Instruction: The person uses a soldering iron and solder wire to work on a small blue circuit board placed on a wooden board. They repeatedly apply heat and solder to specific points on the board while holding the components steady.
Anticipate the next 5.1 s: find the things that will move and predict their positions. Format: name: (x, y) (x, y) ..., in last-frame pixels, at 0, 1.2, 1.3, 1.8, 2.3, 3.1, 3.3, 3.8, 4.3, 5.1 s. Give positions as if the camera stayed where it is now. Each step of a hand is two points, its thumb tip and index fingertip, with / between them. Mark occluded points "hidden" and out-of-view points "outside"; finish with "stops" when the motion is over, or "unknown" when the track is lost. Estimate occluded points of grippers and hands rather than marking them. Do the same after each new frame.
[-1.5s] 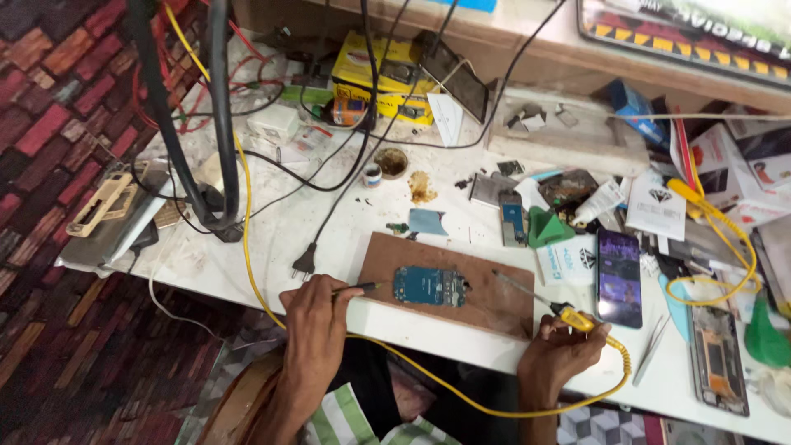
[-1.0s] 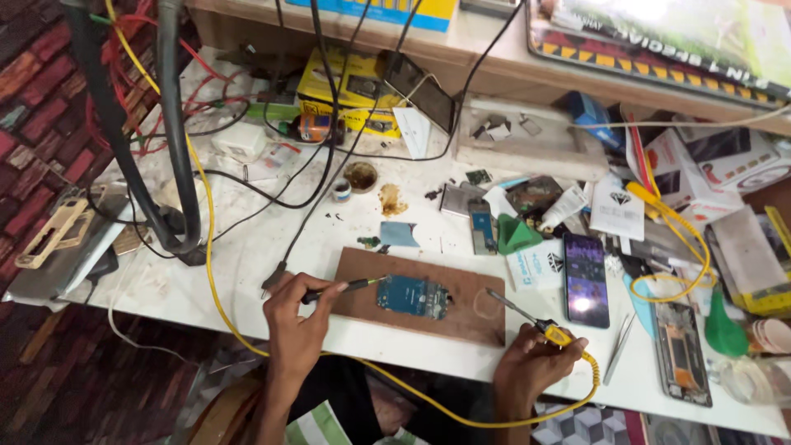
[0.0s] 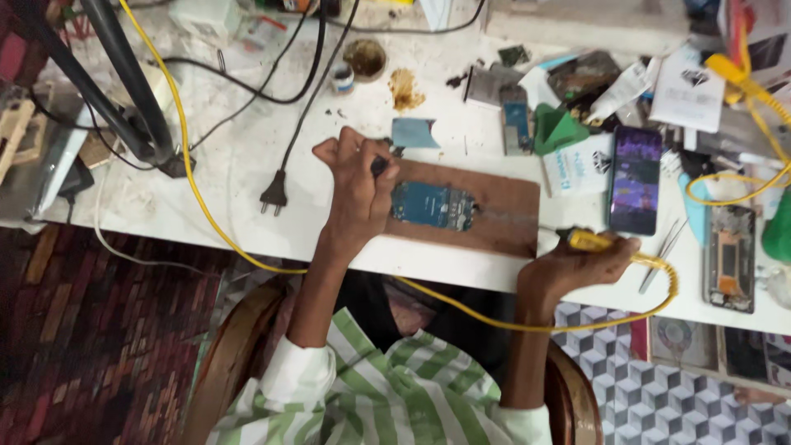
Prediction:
yellow soldering iron: (577, 239) (574, 225) (564, 230) (539, 248) (551, 248) (555, 171) (552, 158) (567, 149) (551, 162) (570, 162)
small black screwdriver: (382, 168) (377, 176) (372, 171) (376, 167) (376, 164) (376, 150) (375, 152) (383, 160) (373, 154) (374, 155)
left hand: (399, 163)/(389, 160) (396, 166)/(388, 169) (393, 164)/(385, 162) (390, 160)/(385, 161) (394, 156)/(386, 158) (390, 146)/(384, 146) stops
right hand: (639, 249)/(610, 241) (608, 267)/(600, 246) (616, 271)/(598, 251) (586, 281)/(577, 262) (616, 274)/(591, 266) (600, 151)/(574, 157) (590, 137)/(582, 148) (576, 129)/(580, 157) (569, 145)/(578, 152) (570, 153)/(584, 170)

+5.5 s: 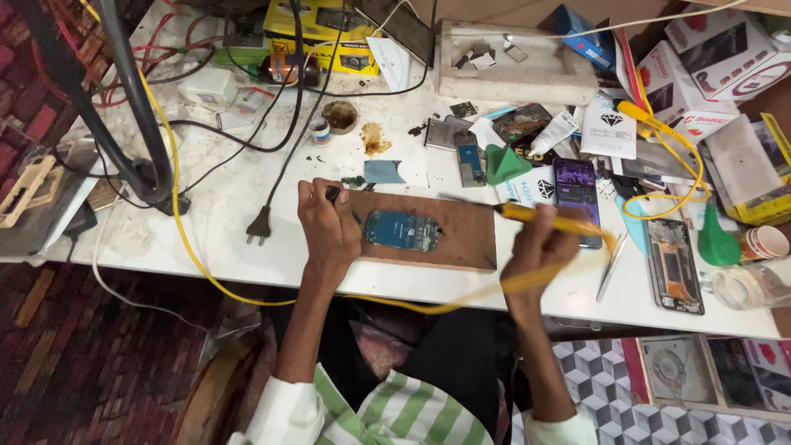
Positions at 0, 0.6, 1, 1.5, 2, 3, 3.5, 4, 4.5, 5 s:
yellow soldering iron: (513, 211) (494, 176) (445, 158) (429, 162) (429, 165) (430, 161) (423, 164) (469, 179) (569, 289) (605, 296)
small black screwdriver: (339, 199) (335, 206) (342, 215) (347, 210) (347, 207) (343, 209) (348, 212) (352, 209) (350, 208) (438, 202)
blue circuit board: (402, 230) (402, 230) (410, 231) (413, 227) (413, 228) (413, 228) (413, 229) (421, 226) (421, 226) (439, 222)
left hand: (346, 190)/(342, 196) (327, 188)/(328, 198) (331, 198)/(334, 212) (337, 190)/(341, 204) (335, 184)/(340, 199) (332, 186)/(336, 199) (337, 188)/(341, 200) (342, 188)/(345, 199) (338, 189)/(344, 198) (447, 215)/(439, 203)
right hand: (549, 209)/(535, 215) (509, 194)/(508, 185) (458, 179)/(455, 164) (443, 176)/(438, 162) (441, 181)/(436, 166) (442, 176)/(438, 162) (437, 180)/(430, 163) (497, 200)/(485, 186) (627, 312)/(584, 297) (656, 332)/(607, 308)

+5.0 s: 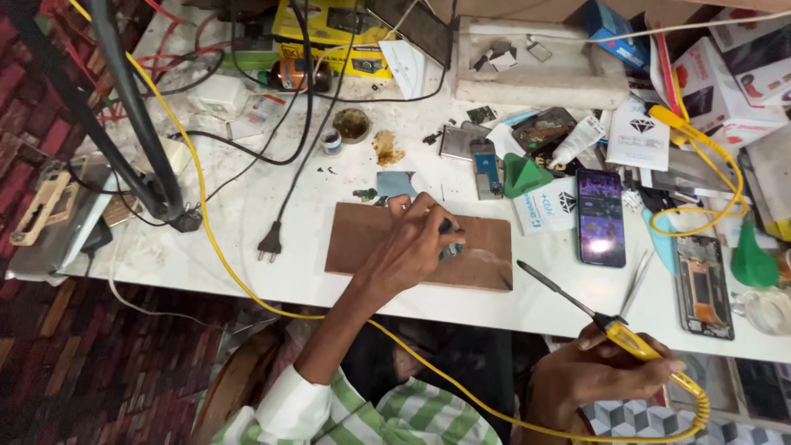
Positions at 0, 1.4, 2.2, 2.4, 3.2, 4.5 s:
yellow soldering iron: (620, 334) (556, 316) (569, 312) (565, 307) (554, 298) (492, 217)
small black screwdriver: (445, 227) (371, 232) (362, 243) (360, 247) (366, 275) (367, 273)
blue circuit board: (446, 246) (423, 259) stops
left hand: (455, 241)/(446, 228) (377, 229)/(383, 227) (361, 248)/(361, 239) (359, 249)/(357, 241) (364, 273)/(362, 272) (376, 266)/(371, 267)
right hand: (674, 380)/(622, 344) (613, 331)/(585, 317) (612, 317)/(587, 312) (610, 314)/(585, 310) (613, 311)/(589, 304) (520, 198)/(515, 211)

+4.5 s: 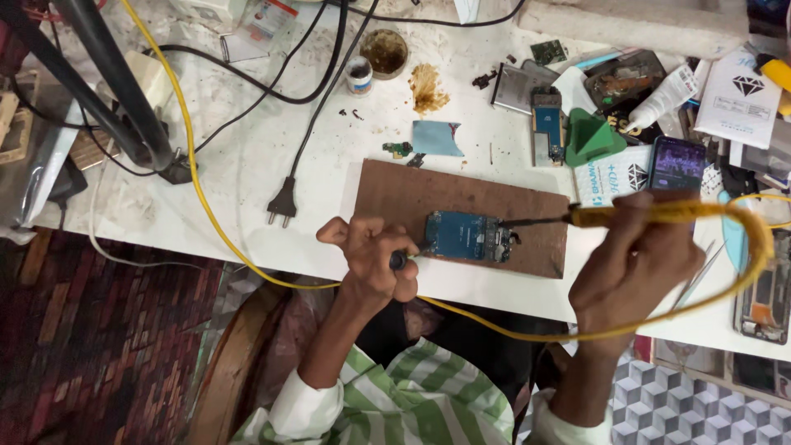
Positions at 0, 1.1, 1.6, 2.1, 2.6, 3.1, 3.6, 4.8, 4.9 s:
yellow soldering iron: (588, 216) (577, 195) (583, 187) (601, 181) (612, 181) (606, 179) (593, 238) (555, 142) (546, 135)
small black screwdriver: (402, 258) (400, 254) (400, 253) (400, 247) (412, 232) (414, 221) (409, 234) (421, 273) (422, 271)
left hand: (416, 252)/(407, 249) (415, 247)/(401, 245) (411, 239)/(404, 242) (403, 240)/(401, 246) (425, 228)/(413, 232) (427, 216)/(413, 223) (417, 227)/(409, 235) (428, 275)/(412, 265) (431, 301)/(412, 273)
right hand: (646, 204)/(622, 211) (599, 174)/(604, 175) (592, 170)/(608, 179) (581, 182)/(665, 151) (583, 177)/(662, 139) (581, 173)/(635, 155) (606, 234)/(642, 215) (567, 163)/(575, 156) (560, 163)/(566, 155)

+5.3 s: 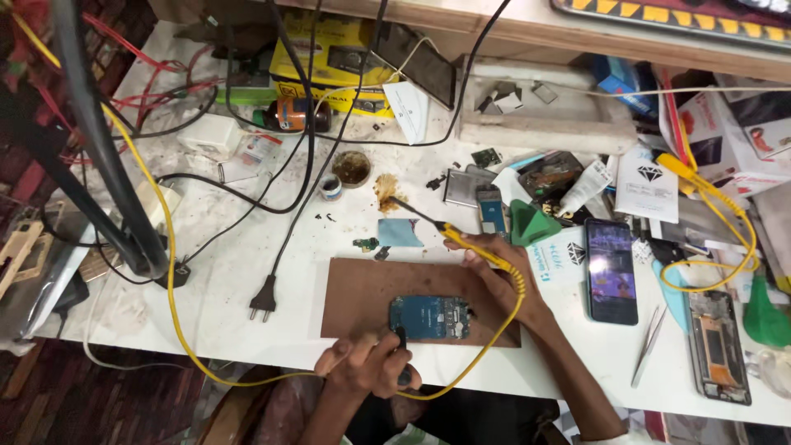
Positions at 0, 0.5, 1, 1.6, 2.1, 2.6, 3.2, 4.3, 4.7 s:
yellow soldering iron: (455, 236) (459, 242) (457, 244) (454, 252) (607, 385) (596, 387) (573, 385) (551, 398) (562, 398)
left hand: (417, 367)/(399, 351) (404, 355)/(399, 351) (408, 351)/(402, 345) (410, 356)/(399, 347) (407, 347)/(408, 353) (399, 349)/(399, 347) (401, 350)/(398, 348) (414, 354)/(395, 343) (408, 342)/(395, 339)
right hand: (469, 257)/(462, 240) (472, 263)/(466, 244) (466, 265)/(458, 248) (469, 277)/(460, 260) (678, 414)/(632, 391) (656, 414)/(621, 390) (636, 415)/(600, 392) (619, 425)/(588, 410) (625, 425)/(601, 411)

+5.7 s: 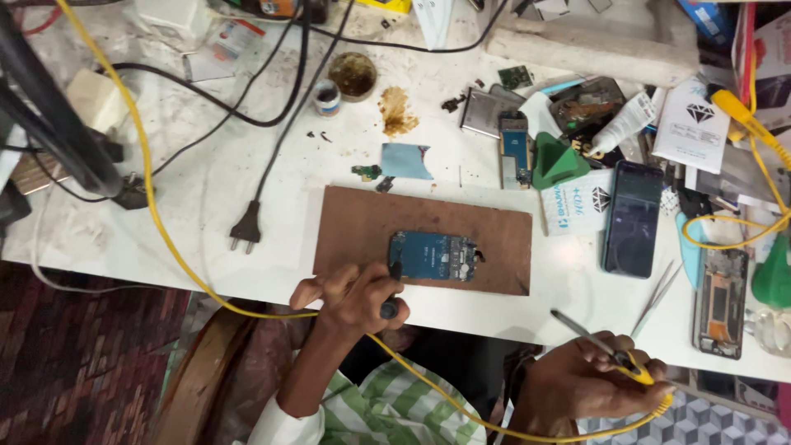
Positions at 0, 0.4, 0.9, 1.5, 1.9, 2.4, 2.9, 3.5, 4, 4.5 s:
yellow soldering iron: (624, 362) (646, 383) (569, 340) (570, 332) (565, 329) (571, 332) (569, 326) (565, 324) (578, 316) (556, 180)
small black screwdriver: (391, 294) (390, 292) (390, 293) (393, 290) (393, 293) (398, 294) (398, 293) (400, 293) (401, 298) (412, 308)
left hand: (396, 289)/(391, 284) (399, 285)/(393, 283) (398, 283)/(392, 280) (396, 282)/(393, 278) (397, 286)/(393, 281) (408, 288)/(396, 281) (415, 295)/(397, 279) (415, 293)/(398, 277) (422, 300)/(401, 282) (427, 299)/(400, 290)
right hand: (673, 392)/(646, 370) (688, 403)/(666, 389) (623, 372)/(597, 356) (621, 365)/(598, 334) (627, 361)/(596, 338) (627, 365)/(602, 333) (629, 355)/(598, 333) (624, 347)/(588, 337) (631, 352)/(606, 326) (609, 190)/(580, 164)

